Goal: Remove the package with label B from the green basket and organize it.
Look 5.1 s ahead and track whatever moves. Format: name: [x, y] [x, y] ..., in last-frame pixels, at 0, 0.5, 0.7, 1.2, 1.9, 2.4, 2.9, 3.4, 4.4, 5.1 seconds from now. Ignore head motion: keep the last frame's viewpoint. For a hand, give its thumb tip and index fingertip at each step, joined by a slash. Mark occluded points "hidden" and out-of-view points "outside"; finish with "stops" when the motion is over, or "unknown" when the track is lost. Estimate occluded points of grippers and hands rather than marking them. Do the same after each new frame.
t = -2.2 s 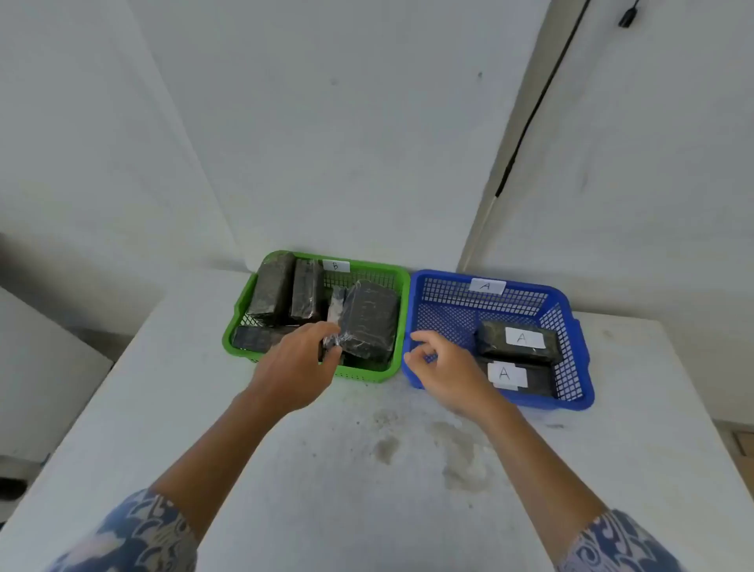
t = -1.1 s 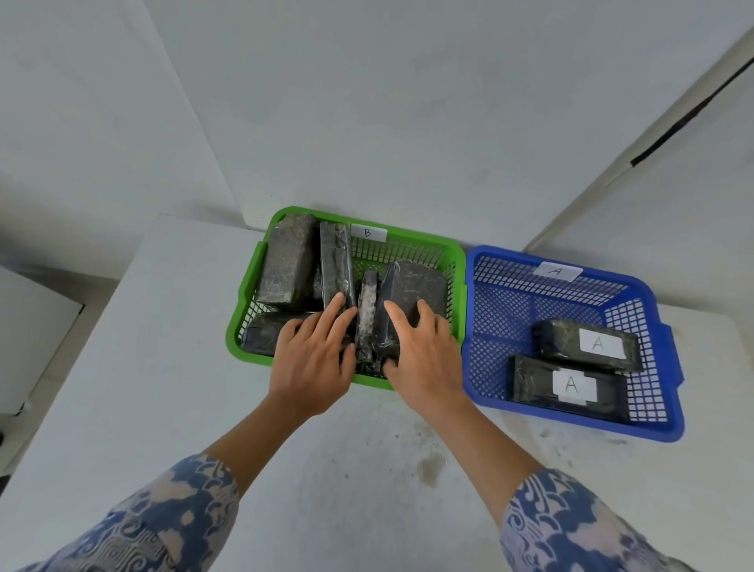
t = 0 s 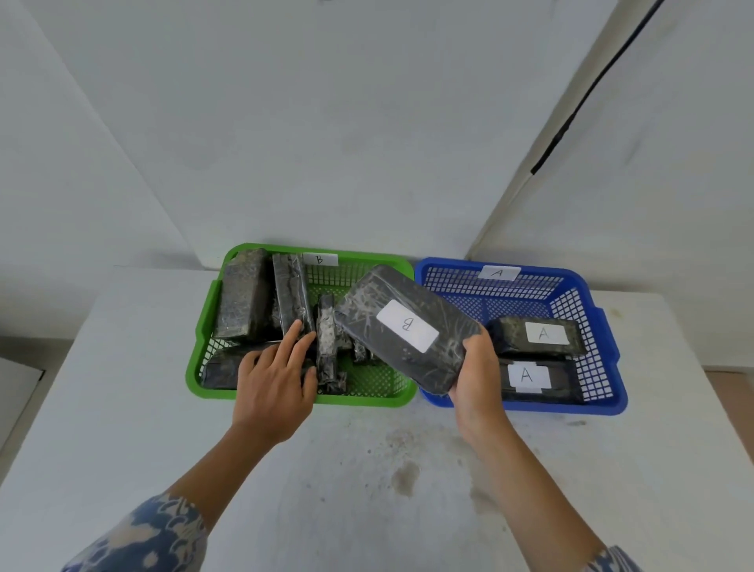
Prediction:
wide flat black package labeled B: [408, 328] [392, 335] [384, 344] [268, 308] [288, 328] [288, 329] [311, 330] [314, 341] stops
small black package labeled A: [375, 316] [375, 316] [375, 316] [375, 316] [370, 308] [373, 293] [409, 352] [417, 363] [469, 322] [438, 298]
left hand: [310, 368]/[306, 337] [376, 371]/[358, 350] [359, 370]/[341, 344] [265, 345]/[255, 323] [274, 352]/[264, 334] [275, 352]/[262, 335] [298, 359]/[288, 339] [299, 363]/[292, 349] [297, 364]/[288, 349] [297, 369]/[292, 353]
right hand: [463, 344]/[449, 315] [400, 386]/[399, 365] [382, 401]/[383, 367] [401, 388]/[399, 388] [368, 324]/[373, 286] [374, 308]/[371, 273] [418, 334]/[384, 330] [421, 332]/[367, 340] [458, 321]/[475, 309] [426, 292]/[440, 301]

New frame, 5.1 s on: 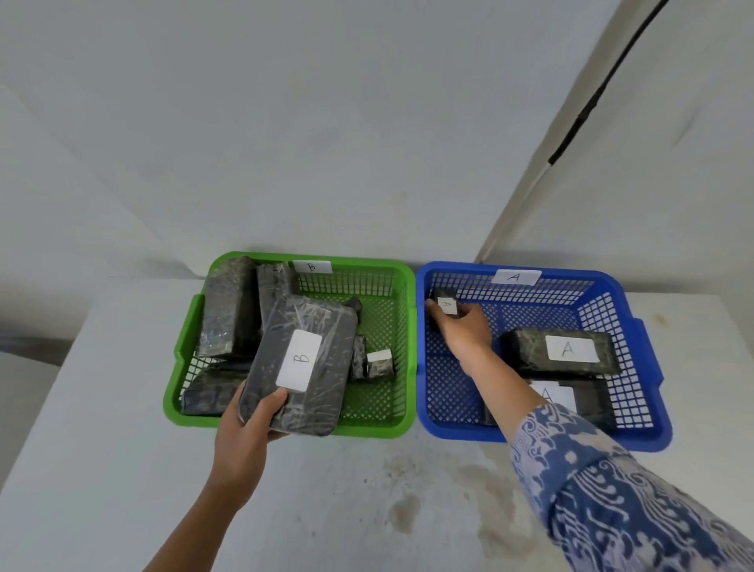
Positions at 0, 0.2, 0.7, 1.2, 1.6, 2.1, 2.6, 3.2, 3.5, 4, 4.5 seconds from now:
wide flat black package labeled B: [300, 363] [299, 360] [301, 361] [355, 345] [369, 349] [365, 355] [278, 295] [266, 340] [254, 338] [264, 343] [366, 329]
small cube package labeled B: [379, 363] [379, 363] [403, 365] [439, 369] [448, 402] [450, 416] [392, 394] [340, 331] [348, 330] [334, 323] [423, 341]
left hand: [280, 395]/[276, 375] [274, 391]/[274, 373] [265, 387]/[274, 376] [325, 367]/[326, 355] [346, 370]/[339, 381] [337, 371]/[329, 365] [255, 340]/[268, 327] [226, 373]/[237, 347] [218, 372]/[227, 344] [227, 374]/[240, 351] [334, 356]/[337, 340]
right hand: [429, 300]/[447, 309] [448, 304]/[468, 302] [392, 370]/[385, 356] [411, 372]/[442, 347] [415, 420]/[447, 379] [416, 434]/[444, 391] [368, 395]/[379, 389] [325, 342]/[332, 324] [328, 334]/[342, 318] [314, 332]/[327, 312] [409, 339]/[417, 318]

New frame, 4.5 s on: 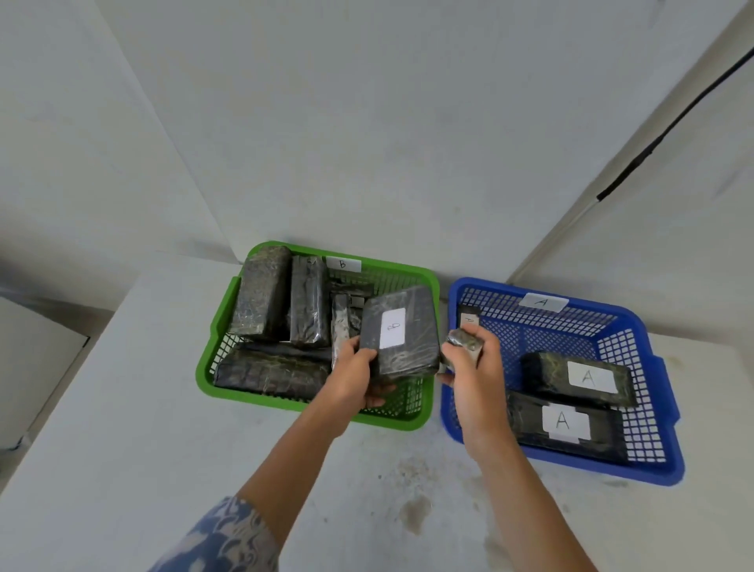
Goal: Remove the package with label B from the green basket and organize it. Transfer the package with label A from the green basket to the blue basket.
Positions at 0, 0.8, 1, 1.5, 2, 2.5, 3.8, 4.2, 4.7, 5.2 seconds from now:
wide flat black package labeled B: [399, 331] [398, 326] [397, 328] [390, 331] [390, 330] [378, 334] stops
small cube package labeled B: [462, 347] [407, 363] [415, 358] [415, 370] [428, 369] [424, 336] [408, 303] stops
long dark wrapped package labeled B: [271, 374] [271, 374] [271, 374] [271, 374] [271, 374] [271, 374] [277, 374] [279, 376] [362, 376] [375, 366]
left hand: [369, 352]/[371, 337] [382, 362]/[394, 315] [396, 359]/[405, 314] [393, 367]/[408, 318] [402, 359]/[405, 324] [376, 410]/[372, 416] [298, 391]/[289, 351] [283, 374]/[291, 360] [326, 343]/[367, 361] [380, 362]/[366, 362]
right hand: [446, 344]/[457, 325] [395, 371]/[401, 338] [398, 360]/[410, 330] [397, 370]/[413, 343] [409, 386]/[423, 349] [415, 355]/[417, 319] [361, 391]/[364, 367] [423, 426]/[422, 402] [366, 427]/[373, 388] [401, 422]/[423, 387]

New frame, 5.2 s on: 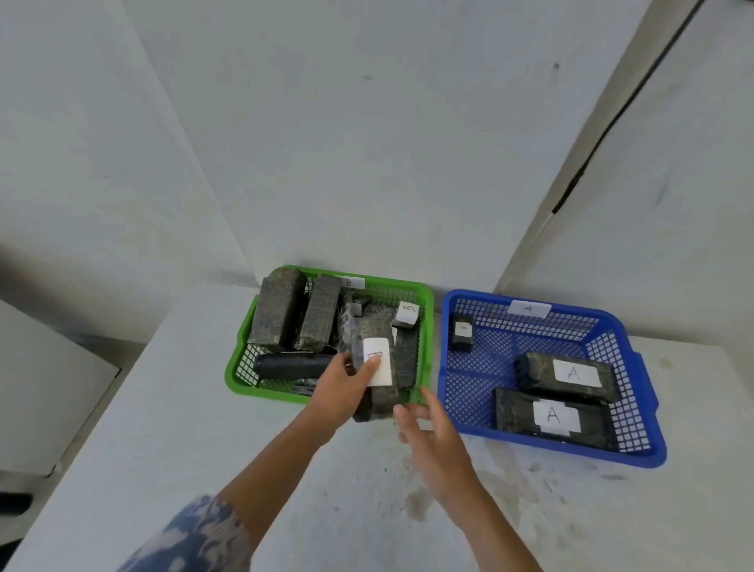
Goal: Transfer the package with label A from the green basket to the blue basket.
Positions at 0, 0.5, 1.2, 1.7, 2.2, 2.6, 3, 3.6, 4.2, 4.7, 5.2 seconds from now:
long dark wrapped package labeled B: [376, 363] [401, 366] [395, 361] stops
brick-shaped package labeled B: [319, 313] [319, 313] [322, 303] [312, 305] [318, 323] [331, 347] [386, 350] [410, 352] stops
thin shiny package labeled B: [348, 324] [348, 324] [348, 324] [348, 324] [348, 324] [348, 324] [348, 324] [348, 324] [348, 324] [336, 305] [305, 311]
left hand: [378, 355]/[368, 359] [401, 357]/[381, 356] [331, 329]/[306, 301] [300, 313]/[308, 319] [295, 338]/[321, 334] [310, 365]/[330, 351] [361, 365]/[370, 351] [383, 387]/[392, 358] [335, 340]/[330, 335] [347, 324]/[334, 321] [305, 332]/[322, 329]
right hand: [395, 399]/[417, 377] [429, 402]/[430, 391] [376, 393]/[388, 354] [376, 394]/[387, 355] [377, 395]/[388, 355] [378, 392]/[387, 360] [360, 376]/[392, 343] [401, 371]/[424, 368] [337, 401]/[354, 379] [305, 423]/[323, 387] [301, 417]/[319, 388]

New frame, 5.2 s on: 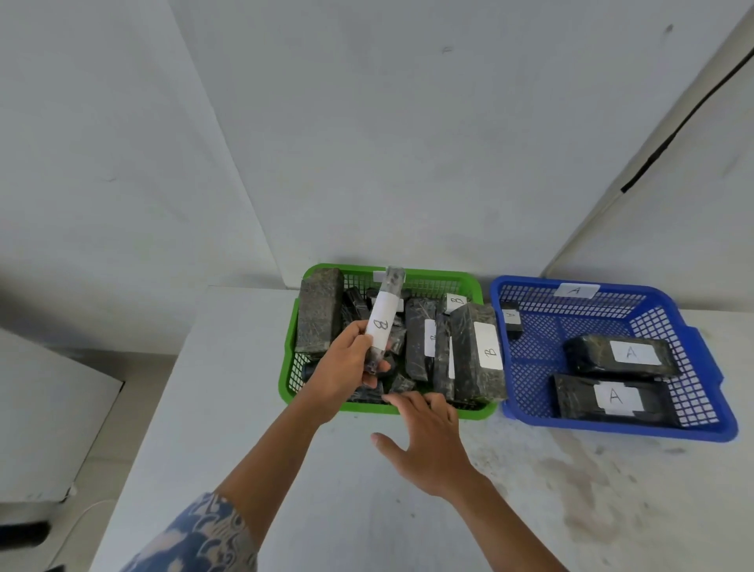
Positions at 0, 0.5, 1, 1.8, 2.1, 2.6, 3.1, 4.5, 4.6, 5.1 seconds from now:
thin shiny package labeled B: [383, 318] [402, 337] [427, 347] stops
brick-shaped package labeled A: [319, 310] [319, 310] [319, 310] [327, 301] [361, 300] [385, 343] [387, 351] [644, 406] [665, 374] [630, 306]
left hand: [366, 337]/[383, 332] [394, 350]/[398, 352] [424, 364]/[417, 349] [343, 320]/[303, 293] [363, 310]/[346, 301] [363, 347]/[398, 352] [377, 326]/[408, 350] [598, 376]/[589, 382] [604, 421]/[601, 421] [572, 508]/[571, 457]
right hand: [375, 428]/[382, 394] [405, 419]/[404, 394] [427, 427]/[422, 405] [370, 410]/[377, 379] [383, 376]/[383, 360] [405, 351]/[413, 320] [402, 353]/[417, 315] [655, 439]/[643, 381] [671, 409]/[669, 358] [653, 326]/[642, 294]

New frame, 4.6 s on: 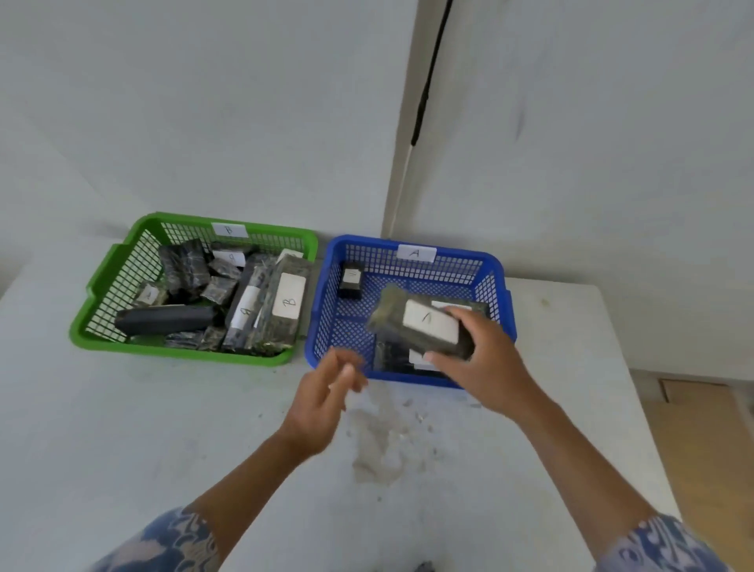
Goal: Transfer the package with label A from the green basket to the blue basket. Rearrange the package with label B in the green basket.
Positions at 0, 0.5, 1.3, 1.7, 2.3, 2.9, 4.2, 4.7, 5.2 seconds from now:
brick-shaped package labeled A: [423, 323] [447, 267] [439, 278] [430, 280] stops
slim smooth black package labeled B: [167, 320] [167, 320] [167, 320] [167, 320] [167, 320] [178, 318] [167, 324] [159, 380] [186, 380]
left hand: [349, 363]/[361, 366] [361, 453]/[375, 407] [359, 454]/[374, 410] [360, 457]/[373, 411] [360, 452]/[378, 409] [146, 309]/[159, 298] [62, 308]/[68, 283] [113, 357]/[112, 333] [141, 336]/[148, 325]
right hand: [426, 356]/[438, 310] [466, 288]/[463, 257] [451, 286]/[448, 272] [405, 282]/[427, 278] [405, 285]/[426, 279] [174, 376]/[182, 341] [166, 323]/[165, 314] [107, 371]/[138, 363] [157, 366]/[151, 363]

